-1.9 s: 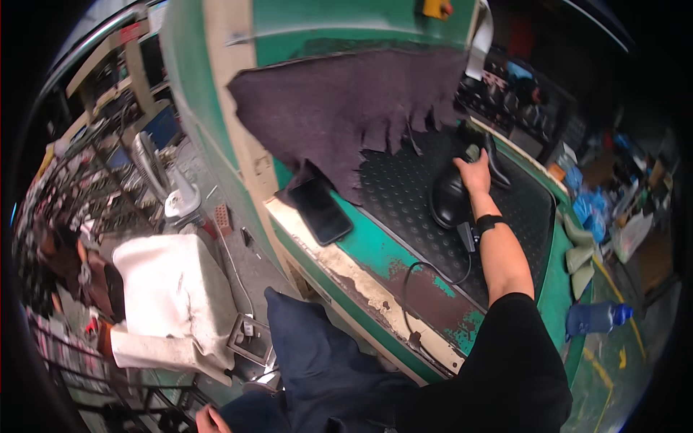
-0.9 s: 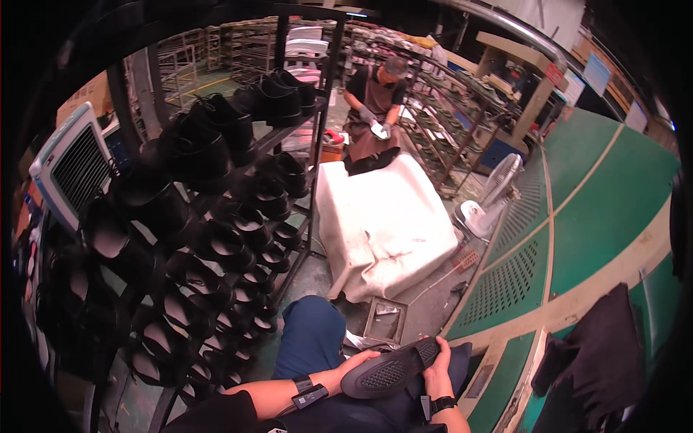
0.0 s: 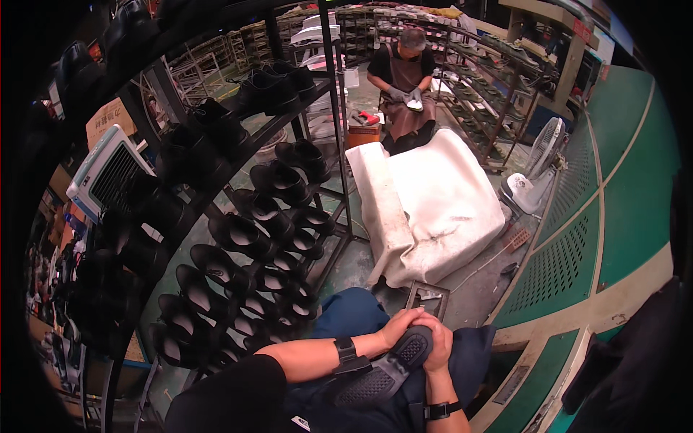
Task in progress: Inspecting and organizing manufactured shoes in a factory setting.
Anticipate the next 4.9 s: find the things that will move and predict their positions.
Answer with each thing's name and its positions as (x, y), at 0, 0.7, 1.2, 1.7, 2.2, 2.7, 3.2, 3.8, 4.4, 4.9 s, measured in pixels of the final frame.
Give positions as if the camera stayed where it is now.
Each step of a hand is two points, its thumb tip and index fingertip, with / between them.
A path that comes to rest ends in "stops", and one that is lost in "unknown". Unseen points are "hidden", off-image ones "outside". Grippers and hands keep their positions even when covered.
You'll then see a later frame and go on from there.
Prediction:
black leather shoe: (384, 370) (404, 350) (409, 353) (387, 376) (303, 287) (370, 332) hidden hidden hidden hidden
green plastic shoe last: hidden hidden hidden hidden (417, 270) (422, 206) stops
left hand: (422, 308)/(435, 319) (383, 320)/(417, 335) (385, 324)/(411, 348) (378, 365)/(393, 368) (271, 342)/(349, 296) (347, 363)/(352, 308) unknown
right hand: (443, 325)/(418, 324) (473, 307)/(446, 302) (470, 307)/(447, 304) (442, 319)/(434, 313) (461, 322)/(432, 296) (401, 313)/(379, 285) (220, 332)/(196, 288) (448, 325)/(431, 282) unknown

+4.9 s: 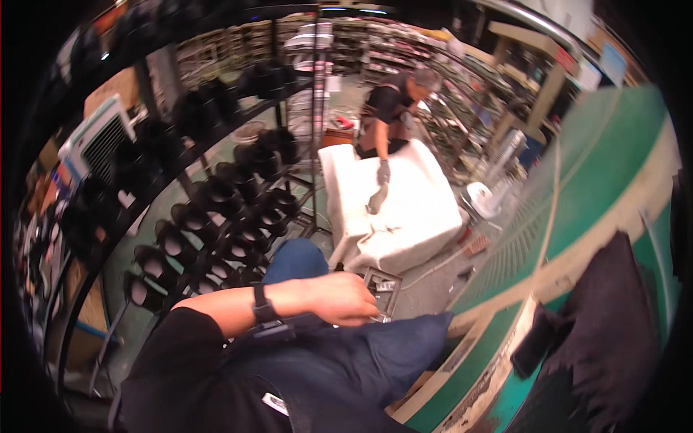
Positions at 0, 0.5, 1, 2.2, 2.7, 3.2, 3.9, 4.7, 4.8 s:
black leather shoe: outside outside outside (334, 320) (357, 306) (336, 316) (336, 306) (323, 222) (299, 222)
green plastic shoe last: hidden hidden hidden hidden hidden hidden hidden (441, 183) (415, 172)
left hand: (364, 321)/(372, 313) (340, 303)/(349, 299) (428, 359)/(461, 350) (376, 270)/(387, 280) (340, 284)/(367, 302) (318, 293)/(348, 319) (332, 281)/(353, 308) (255, 232)/(300, 221) (256, 248)/(291, 225)

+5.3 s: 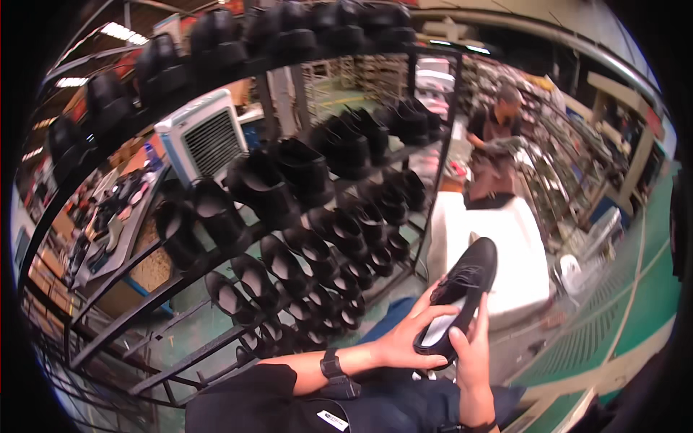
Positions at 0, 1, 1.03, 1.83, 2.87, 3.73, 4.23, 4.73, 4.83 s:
black leather shoe: (458, 300) (39, 176) (35, 180) (31, 188) hidden hidden hidden hidden hidden
right hand: (450, 326)/(477, 289) (444, 362)/(445, 331) (443, 362)/(443, 332) (448, 357)/(453, 348) (448, 361)/(449, 353) (451, 360)/(447, 356) (452, 358)/(448, 355) (454, 358)/(451, 354) (455, 358)/(453, 354)

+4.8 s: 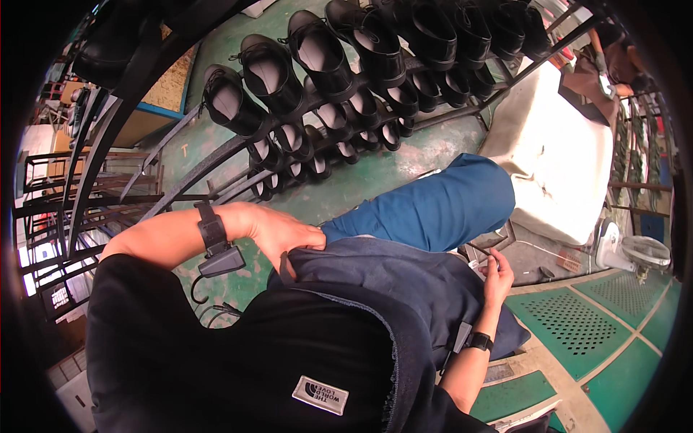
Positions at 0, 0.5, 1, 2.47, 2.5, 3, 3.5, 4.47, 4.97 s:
left hand: (291, 272)/(310, 251) (295, 267)/(312, 251) (292, 259)/(305, 242) (314, 247)/(310, 239) (316, 247)/(312, 239) (324, 242)/(321, 235) (362, 137)/(372, 116) (347, 198)/(360, 186) (197, 199)/(186, 169)
right hand: (491, 257)/(492, 249) (491, 255)/(492, 247) (538, 274)/(537, 274) (577, 261)/(576, 251) (580, 262)/(579, 251) (574, 343)/(582, 318) (526, 333)/(534, 315) (513, 342)/(522, 323) (517, 340)/(523, 323)

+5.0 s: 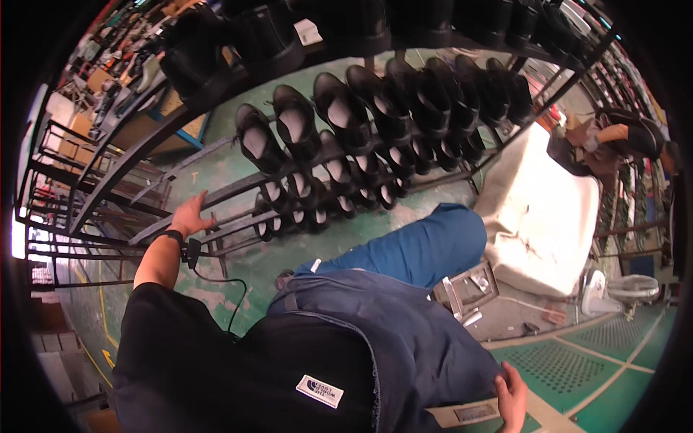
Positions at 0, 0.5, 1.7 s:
left hand: (210, 220)/(205, 189) (276, 201)/(287, 182) (231, 210)/(231, 195)
right hand: (499, 378)/(505, 363) outside outside

